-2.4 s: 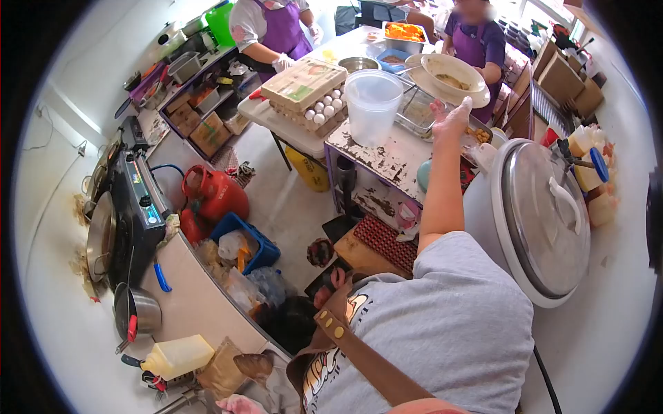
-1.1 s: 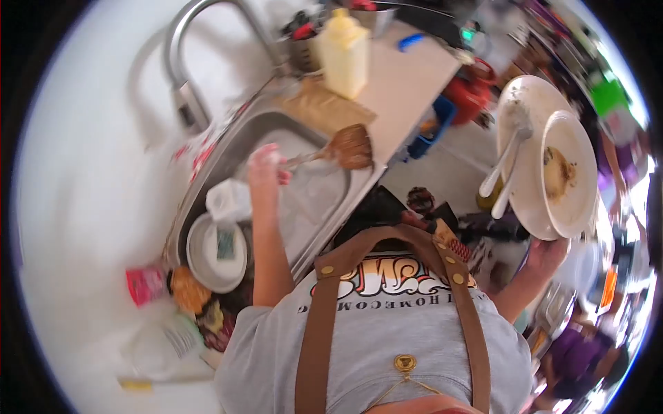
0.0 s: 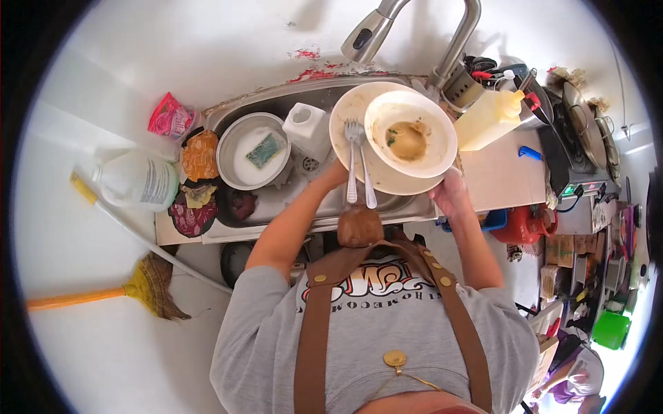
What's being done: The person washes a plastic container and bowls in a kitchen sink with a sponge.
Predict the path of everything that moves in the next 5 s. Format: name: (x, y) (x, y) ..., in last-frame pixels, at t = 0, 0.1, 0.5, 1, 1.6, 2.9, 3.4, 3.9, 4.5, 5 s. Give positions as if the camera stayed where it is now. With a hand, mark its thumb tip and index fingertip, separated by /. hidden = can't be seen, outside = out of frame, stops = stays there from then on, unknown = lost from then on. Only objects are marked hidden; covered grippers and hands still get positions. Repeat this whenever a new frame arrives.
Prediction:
plate stacked with bowl and cutlery: (392, 139) (390, 140) (388, 152) (364, 148) (361, 145) (370, 156) stops
wooden spatula: (358, 215) (349, 216) (265, 203) (274, 226) (299, 207) (356, 182) (342, 184) stops
white square plastic bottle: (308, 128) (308, 128) (308, 128) (308, 128) (308, 128) (308, 128) (324, 97) hidden hidden (392, 139)
left hand: (371, 165)/(376, 152) (359, 169)/(364, 156) (299, 177)/(304, 158) (302, 183)/(308, 171) (315, 166)/(324, 159) (341, 199)/(345, 198) (339, 206)/(335, 196) (404, 177)/(398, 166) (413, 146)/(411, 144) (340, 100)/(347, 96)
right hand: (438, 162)/(427, 158) (435, 164)/(425, 159) (420, 177)/(412, 171) (387, 170)/(388, 158) (381, 171)/(378, 166) (328, 102)/(324, 81) (309, 103)/(318, 95) (366, 75)/(365, 72) (368, 73)/(368, 70) (351, 73)/(352, 70)

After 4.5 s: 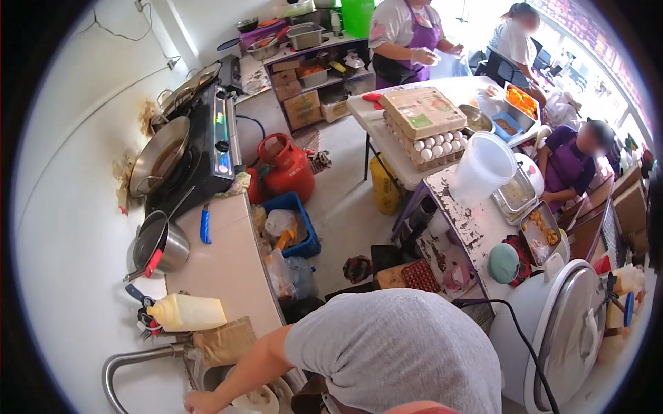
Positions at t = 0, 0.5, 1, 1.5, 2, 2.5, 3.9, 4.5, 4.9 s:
white square plastic bottle: hidden outside outside outside outside (245, 410) outside outside outside
left hand: (238, 371)/(238, 366) outside outside outside (198, 402)/(201, 398) (197, 406)/(199, 401) (224, 413)/(225, 407) outside/(224, 412) outside

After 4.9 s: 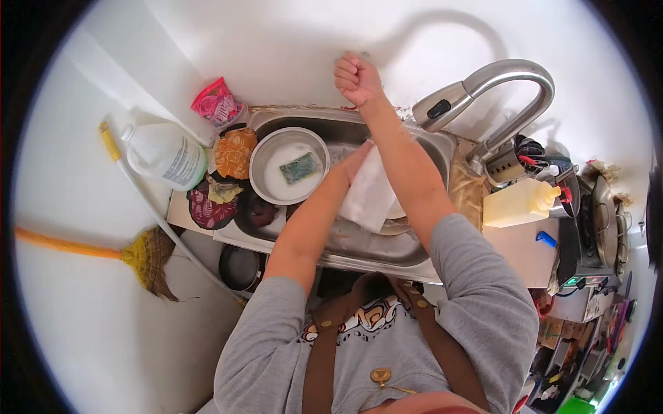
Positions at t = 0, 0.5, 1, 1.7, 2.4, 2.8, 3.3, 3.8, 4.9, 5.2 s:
white square plastic bottle: (371, 190) (375, 166) (402, 179) (434, 243) (431, 241) (417, 225) (382, 177) (391, 174) (372, 146) (385, 146)
left hand: (380, 135)/(399, 145) (354, 125)/(379, 129) (421, 136)/(435, 154) (408, 162)/(406, 159) (420, 150)/(417, 165) (412, 124)/(414, 141) (375, 129)/(399, 141) (377, 130)/(410, 144) (349, 135)/(378, 127) (359, 141)/(381, 135)
right hand: (349, 59)/(356, 64) (356, 172)/(353, 158) (410, 132)/(420, 130) (435, 222)/(450, 205) (420, 233)/(431, 216) (424, 198)/(434, 182) (391, 120)/(396, 116) (402, 128)/(404, 122) (395, 137)/(398, 129) (400, 117)/(405, 122)

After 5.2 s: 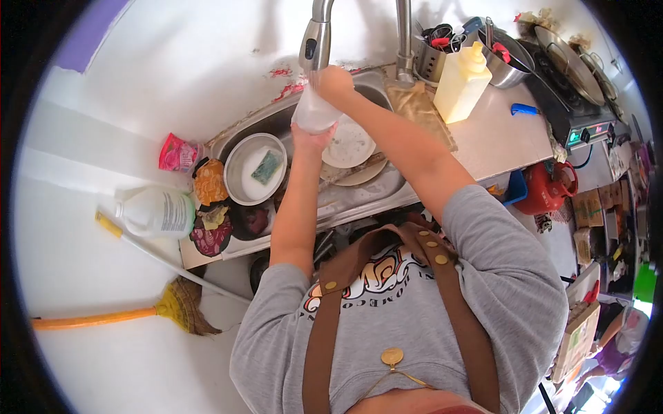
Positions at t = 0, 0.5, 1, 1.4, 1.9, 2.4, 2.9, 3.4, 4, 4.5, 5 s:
white square plastic bottle: (315, 108) (315, 107) (329, 124) (330, 129) (333, 120) (318, 129) (321, 140) (320, 134) (332, 142) (336, 121) (334, 131)
left hand: (294, 116)/(310, 102) (301, 110)/(310, 99) (301, 108)/(320, 97) (301, 109)/(321, 100) (305, 96)/(321, 95) (327, 118)/(288, 101) (305, 118)/(314, 118) (305, 114)/(315, 106) (292, 100)/(315, 91) (300, 97)/(309, 91) (320, 103)/(304, 100)
right hand: (306, 77)/(316, 79) (303, 93)/(309, 89) (301, 95)/(303, 82) (296, 102)/(297, 87) (302, 75)/(314, 68) (295, 94)/(301, 83) (290, 96)/(290, 98) (298, 84)/(296, 90) (297, 111)/(295, 91) (310, 94)/(330, 75) (354, 103)/(340, 93)

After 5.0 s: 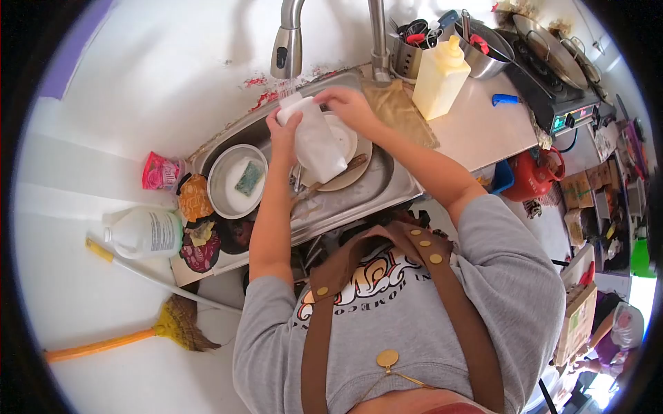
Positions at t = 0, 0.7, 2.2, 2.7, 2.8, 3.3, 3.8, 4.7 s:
white square plastic bottle: (313, 138) (303, 135) (305, 126) (308, 133) (306, 129) (298, 118) (299, 129) (315, 121)
left hand: (297, 111)/(281, 109) (286, 107)/(268, 104) (300, 108)/(277, 95) (276, 105)/(285, 99) (274, 103)/(286, 98) (280, 92)/(269, 95) (302, 106)/(277, 86) (309, 103)/(294, 88)
right hand: (331, 107)/(316, 98) (351, 86)/(345, 81) (315, 79)/(309, 81) (305, 108)/(302, 103) (304, 101)/(300, 101) (305, 130)/(308, 96) (380, 138)/(377, 111) (368, 121)/(367, 95)

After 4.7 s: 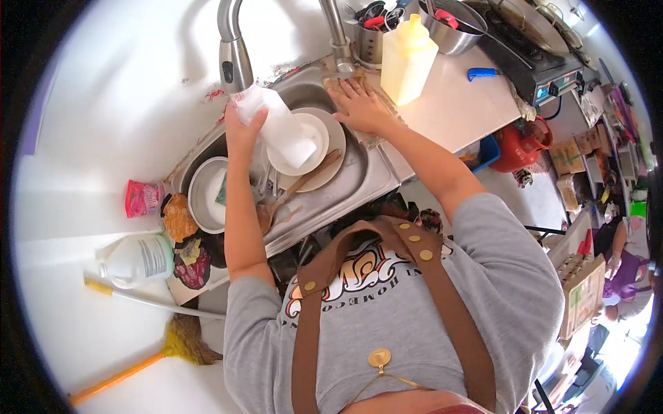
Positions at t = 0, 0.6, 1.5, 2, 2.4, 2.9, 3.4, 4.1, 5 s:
white square plastic bottle: (278, 126) (273, 129) (260, 129) (264, 124) (283, 131) (280, 128) (273, 139) (281, 135) (263, 129)
left hand: (268, 110)/(252, 95) (259, 113)/(230, 104) (236, 150)/(252, 134) (242, 143)/(258, 129) (242, 119)/(263, 101) (241, 115)/(250, 101) (221, 124)/(248, 108) (266, 114)/(243, 107) (272, 124)/(231, 105)
right hand: (336, 115)/(331, 88) (345, 128)/(343, 102) (243, 110)/(248, 92) (233, 96)/(245, 98) (263, 142)/(249, 122) (251, 89)/(249, 98) (245, 101)/(256, 89) (248, 91)/(249, 92) (342, 117)/(334, 115)

